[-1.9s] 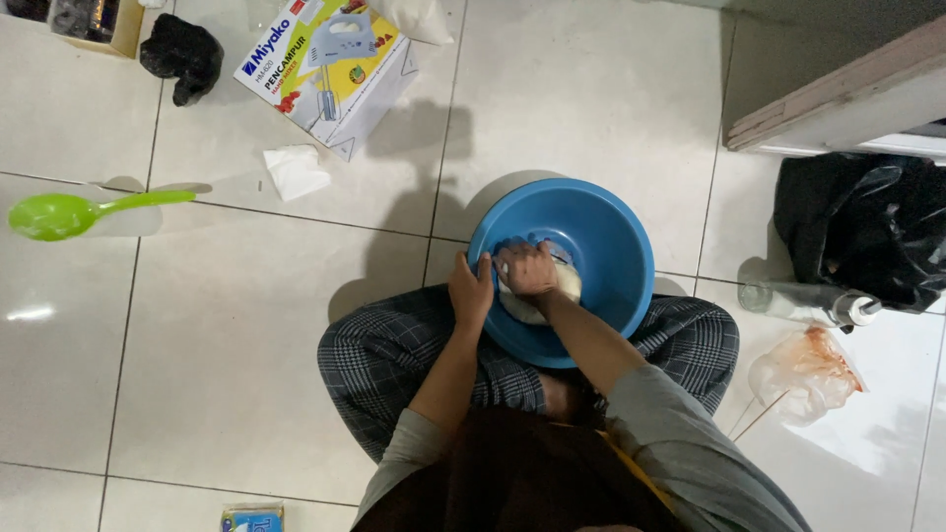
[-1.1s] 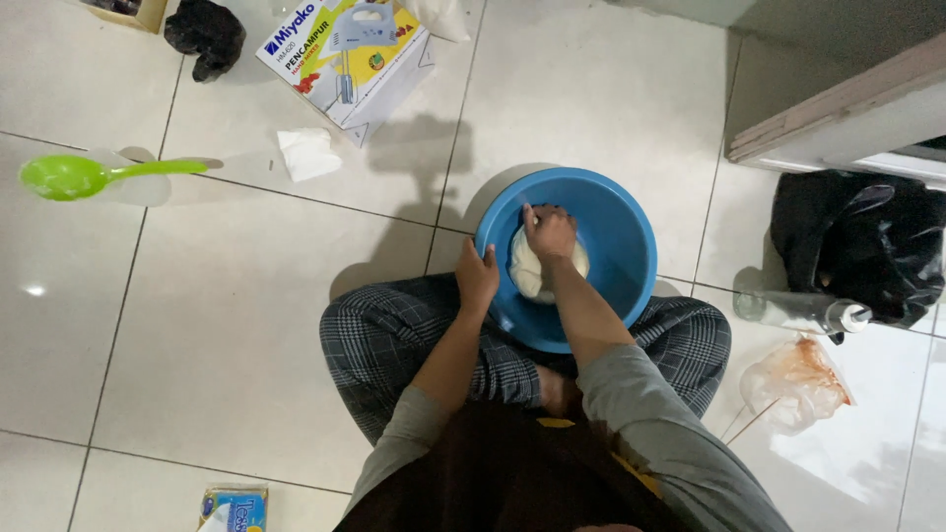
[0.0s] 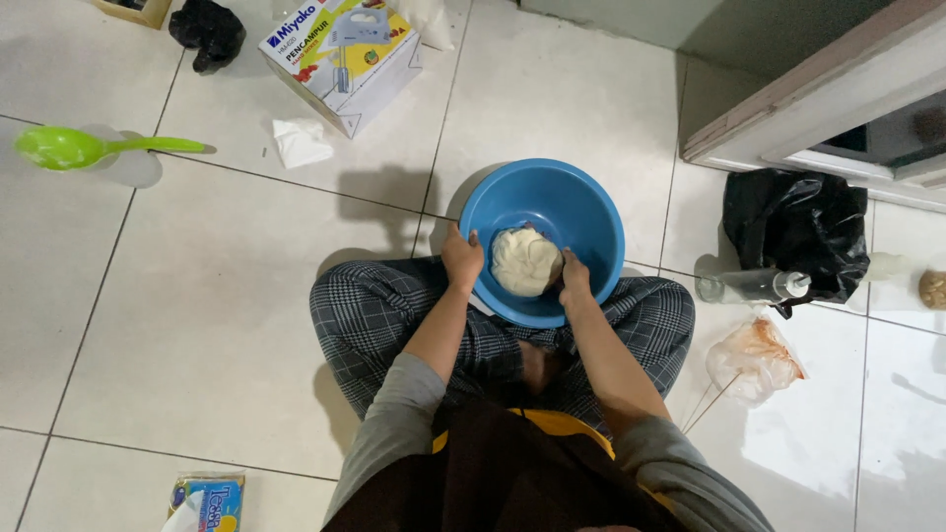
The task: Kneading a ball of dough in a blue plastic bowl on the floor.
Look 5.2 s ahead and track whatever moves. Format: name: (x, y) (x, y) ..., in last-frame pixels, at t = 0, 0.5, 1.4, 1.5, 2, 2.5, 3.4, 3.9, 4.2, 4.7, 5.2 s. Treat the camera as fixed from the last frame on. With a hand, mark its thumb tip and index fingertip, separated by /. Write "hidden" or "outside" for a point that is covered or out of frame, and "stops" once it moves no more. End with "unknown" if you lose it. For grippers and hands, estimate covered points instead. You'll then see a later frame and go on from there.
ball of white dough: (526, 262) (504, 275) (505, 269) (502, 264) (504, 250) (514, 239) (515, 239) (511, 252) (515, 276) (526, 290) (522, 284)
left hand: (471, 232)/(458, 223) (471, 238)/(458, 231) (473, 247)/(460, 246) (471, 246)/(458, 245) (463, 238)/(455, 242) (465, 235)/(458, 240) (465, 223)/(449, 216) (463, 224)/(444, 218) (463, 228)/(443, 221) (466, 240)/(445, 234) (468, 245)/(454, 241)
right hand: (567, 245)/(567, 252) (497, 277)/(512, 272) (484, 258)/(490, 264) (481, 249)/(489, 258) (489, 224)/(498, 222) (521, 203)/(526, 221) (535, 213)/(536, 201) (502, 204)/(514, 214) (512, 260)/(525, 264) (521, 312)/(536, 315) (501, 292)/(515, 304)

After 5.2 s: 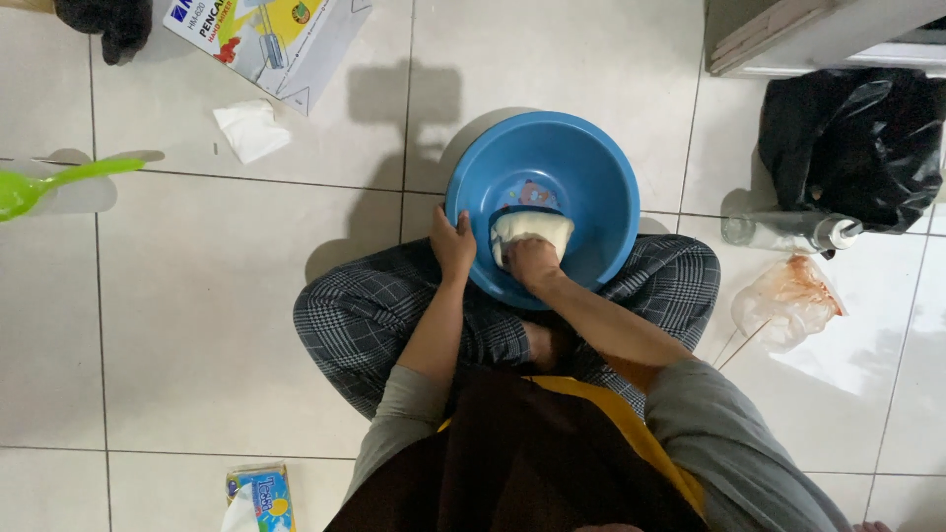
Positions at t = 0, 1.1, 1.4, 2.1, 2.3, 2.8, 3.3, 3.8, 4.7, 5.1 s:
ball of white dough: (531, 238) (527, 188) (527, 193) (528, 207) (519, 206) (519, 216) (530, 252) (526, 248) (530, 209) (530, 200)
right hand: (508, 250)/(524, 260) (481, 162)/(496, 178) (485, 162)/(501, 176) (507, 219)/(501, 201) (541, 201)/(539, 178) (503, 157)/(520, 181) (540, 266)/(536, 214) (518, 261)/(527, 233) (505, 169)/(523, 172) (514, 147)/(530, 163)

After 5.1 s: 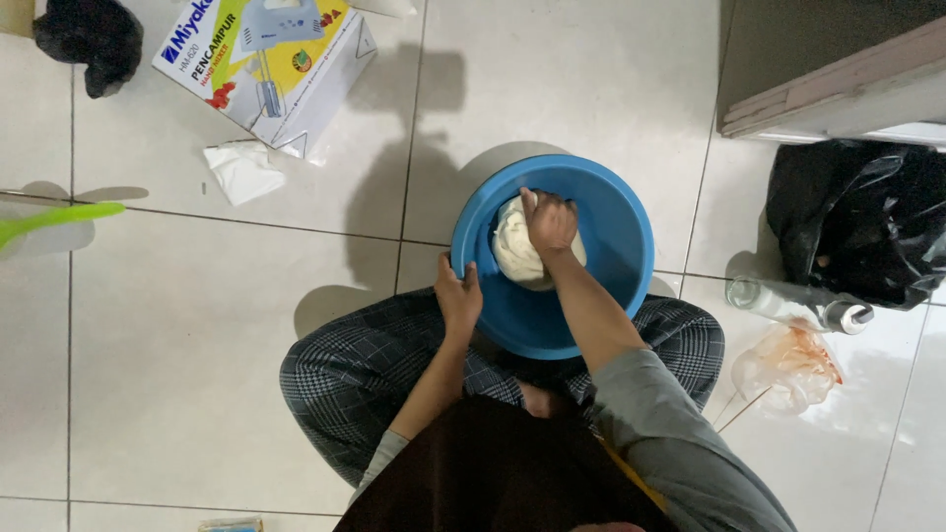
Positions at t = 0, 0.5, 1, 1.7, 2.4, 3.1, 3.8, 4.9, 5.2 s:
ball of white dough: (534, 242) (535, 248) (522, 304) (532, 255) (530, 245) (543, 302) (541, 286) (540, 256) (539, 261)
blue plastic bowl: (553, 256) (557, 254) (550, 238) (544, 239) (548, 236) (545, 236) (548, 246) stops
left hand: (470, 259)/(449, 252) (470, 252)/(458, 240) (466, 240)/(456, 229) (460, 248)/(446, 234) (462, 244)/(453, 233) (464, 244)/(448, 230) (467, 252)/(445, 243) stops
right hand: (519, 190)/(534, 204) (527, 197)/(539, 206) (515, 295)/(533, 279) (513, 303)/(510, 280) (500, 198)/(509, 193) (509, 299)/(528, 268) (488, 266)/(508, 257) (499, 209)/(506, 218) (502, 220)/(509, 223)

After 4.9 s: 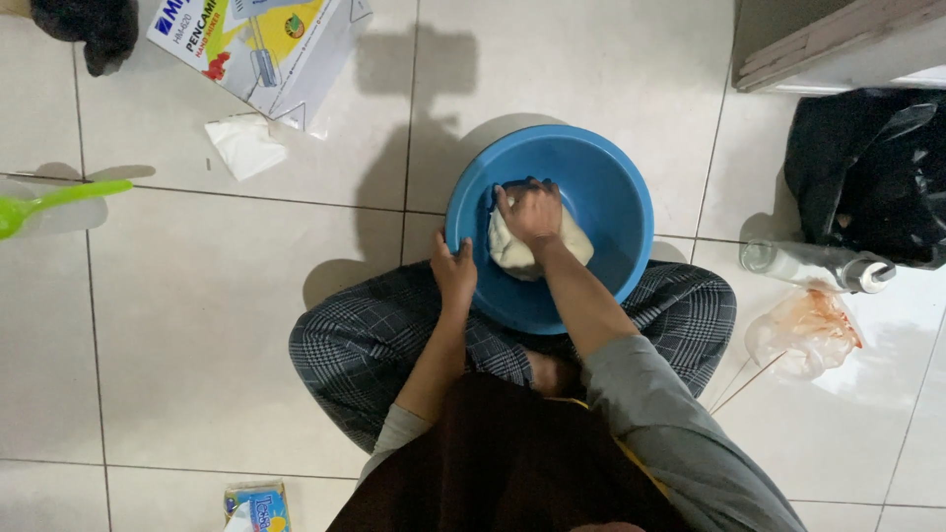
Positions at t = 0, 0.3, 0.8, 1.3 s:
ball of white dough: (538, 236) (538, 241) (544, 271) (540, 279)
right hand: (497, 189)/(505, 199) (500, 200)/(508, 204) (491, 251)/(512, 236) (510, 289)/(527, 262)

